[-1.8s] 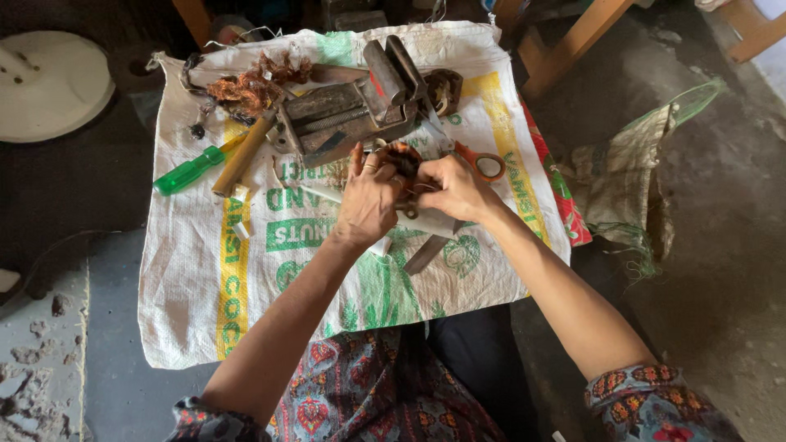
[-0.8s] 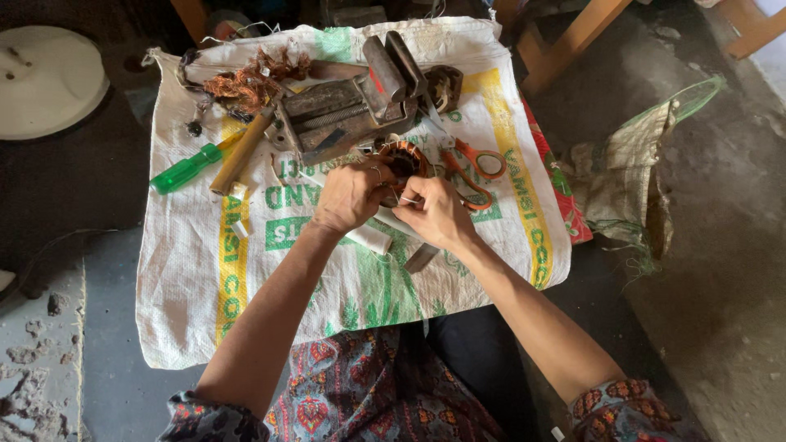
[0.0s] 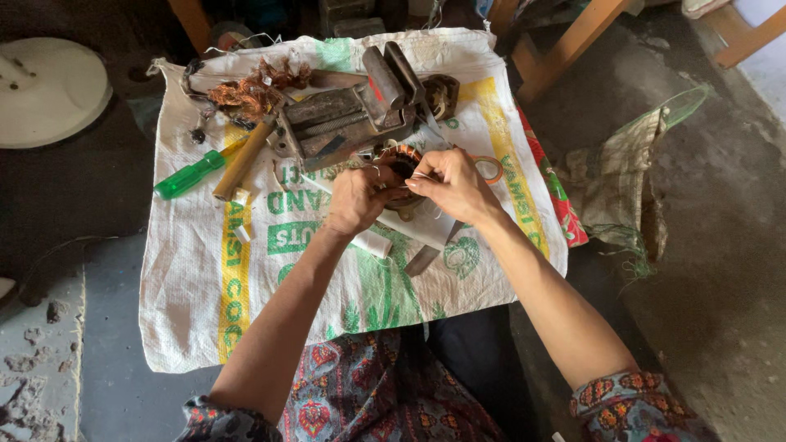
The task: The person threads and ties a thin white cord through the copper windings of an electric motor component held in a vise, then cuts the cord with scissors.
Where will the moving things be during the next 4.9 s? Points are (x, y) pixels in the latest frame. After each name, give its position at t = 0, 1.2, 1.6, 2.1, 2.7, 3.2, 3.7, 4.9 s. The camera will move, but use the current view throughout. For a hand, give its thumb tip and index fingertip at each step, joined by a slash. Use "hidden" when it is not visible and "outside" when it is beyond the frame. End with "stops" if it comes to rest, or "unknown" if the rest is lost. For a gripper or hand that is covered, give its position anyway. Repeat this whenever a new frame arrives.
thin white cord: (419, 178) (431, 189) (429, 157) (445, 194) (441, 226) (391, 198) (392, 200) (395, 194)
left hand: (404, 189)/(386, 175) (390, 186)/(379, 174) stops
right hand: (408, 184)/(422, 186) (447, 153)/(451, 148) (436, 153)/(433, 141) (453, 193)/(458, 187) (448, 180)/(444, 175) (431, 188)/(437, 158) (435, 195)/(441, 182) (410, 194)/(423, 182)

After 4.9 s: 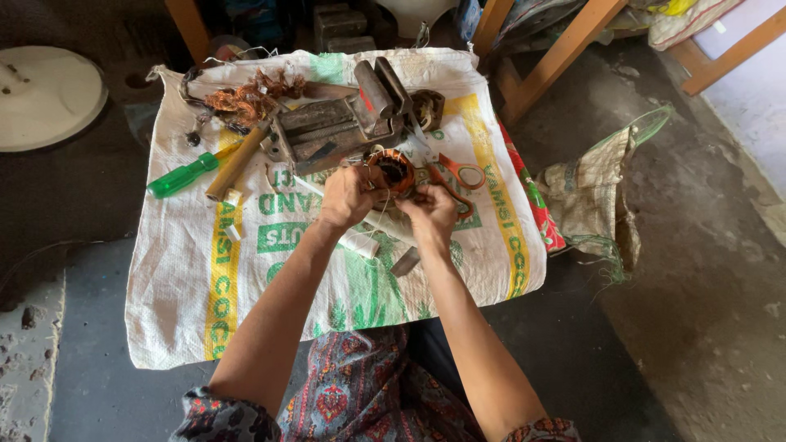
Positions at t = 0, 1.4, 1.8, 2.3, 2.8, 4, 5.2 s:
thin white cord: (388, 200) (386, 202) (386, 201) (386, 202) (386, 205) (423, 192) (420, 192)
right hand: (402, 200)/(414, 190) (412, 179)/(413, 185) (410, 205)/(411, 190) (413, 197)/(415, 181) (411, 182)/(422, 167) (419, 170)/(418, 166) (417, 167)/(421, 162)

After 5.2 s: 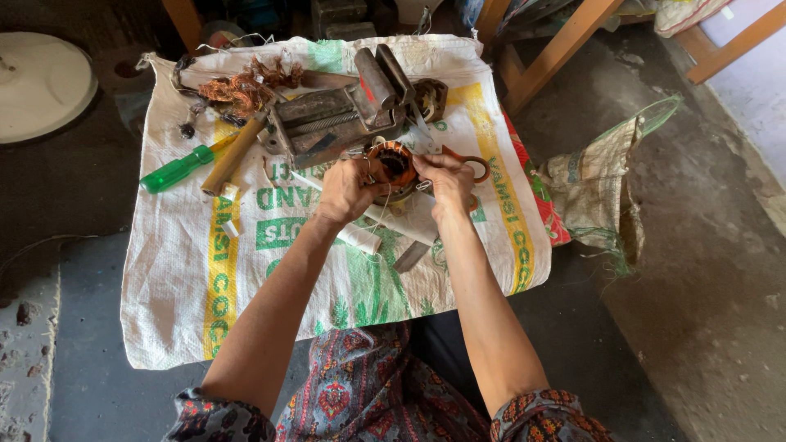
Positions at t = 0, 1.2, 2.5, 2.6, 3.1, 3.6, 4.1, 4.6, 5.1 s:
thin white cord: (420, 187) (384, 199) (385, 199) (385, 200) (385, 206) (384, 211) (382, 213) (387, 206) (387, 207)
right hand: (417, 161)/(421, 156) (413, 216)/(413, 218) (401, 233)/(404, 233) (400, 228)/(401, 228) (398, 198)/(411, 178) (411, 192)/(406, 177) (387, 199)/(392, 150) (397, 172)/(399, 147) (393, 165)/(396, 157)

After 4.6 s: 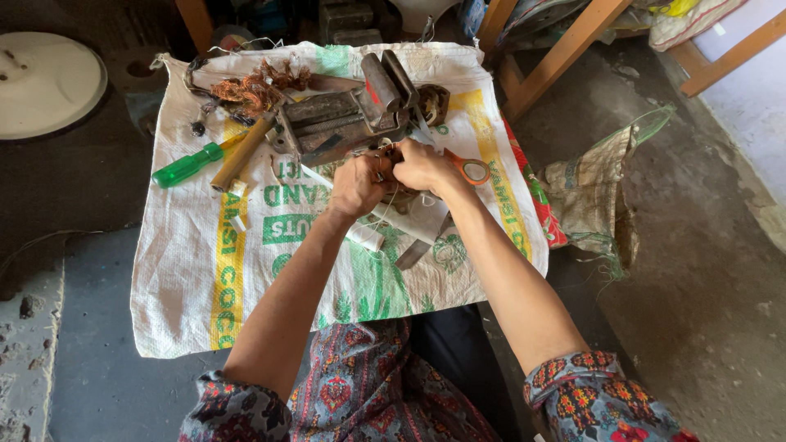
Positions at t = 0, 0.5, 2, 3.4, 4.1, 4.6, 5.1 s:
thin white cord: (393, 204) (394, 205) (395, 201) (405, 190) (406, 191) (395, 199) (396, 206)
right hand: (404, 170)/(405, 146) (400, 164)/(404, 156) (404, 167)/(399, 160) (418, 196)/(422, 192) (409, 211)/(413, 199) (408, 207)/(411, 187) (400, 203)/(391, 191)

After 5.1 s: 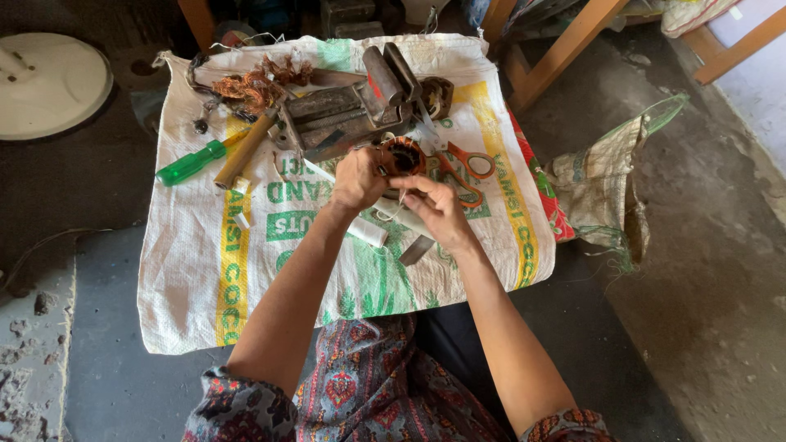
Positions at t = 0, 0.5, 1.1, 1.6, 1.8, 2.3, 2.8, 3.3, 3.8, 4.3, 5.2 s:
thin white cord: (399, 203) (408, 201) (428, 177) (415, 191) (416, 192) (414, 193) (429, 182) (486, 141) (418, 187) (416, 188) (421, 182)
left hand: (386, 169)/(389, 167) (401, 179)/(387, 164) (402, 184)/(386, 173) (407, 183)/(385, 163) (394, 179)/(388, 163) (406, 187)/(384, 163) (407, 185)/(383, 168) (409, 186)/(394, 179) (404, 182)/(389, 168) (399, 183)/(395, 175) (406, 188)/(386, 172)
right hand: (403, 200)/(394, 187) (408, 180)/(404, 179) (478, 122)/(452, 120) (456, 128)/(445, 126) (456, 148)/(453, 142) (430, 211)/(435, 202) (452, 192)/(455, 189) (551, 103)/(553, 107) (422, 203)/(428, 201) (415, 202)/(418, 200) (436, 181)/(436, 176)

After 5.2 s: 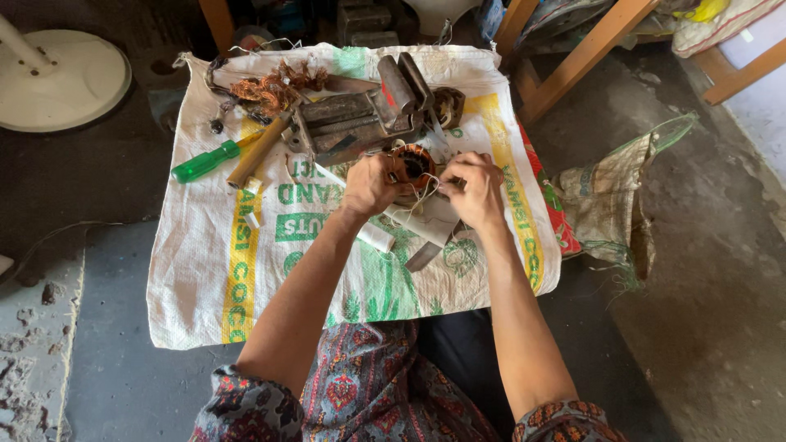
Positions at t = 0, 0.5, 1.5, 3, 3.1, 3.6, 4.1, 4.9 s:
thin white cord: (427, 185) (459, 160) (419, 190) (417, 184) (417, 184) (418, 198) (430, 166) (429, 185)
left hand: (413, 191)/(394, 175) (401, 185)/(399, 178) (408, 185)/(393, 166) (411, 190)/(412, 174) (410, 190)/(410, 175) (406, 184)/(407, 175) stops
right hand: (442, 185)/(443, 180) (503, 131)/(505, 130) (416, 208)/(428, 206) (423, 188)/(425, 187) (424, 188)/(425, 187) (419, 203)/(423, 204) (424, 166)/(423, 165) (432, 194)/(430, 192)

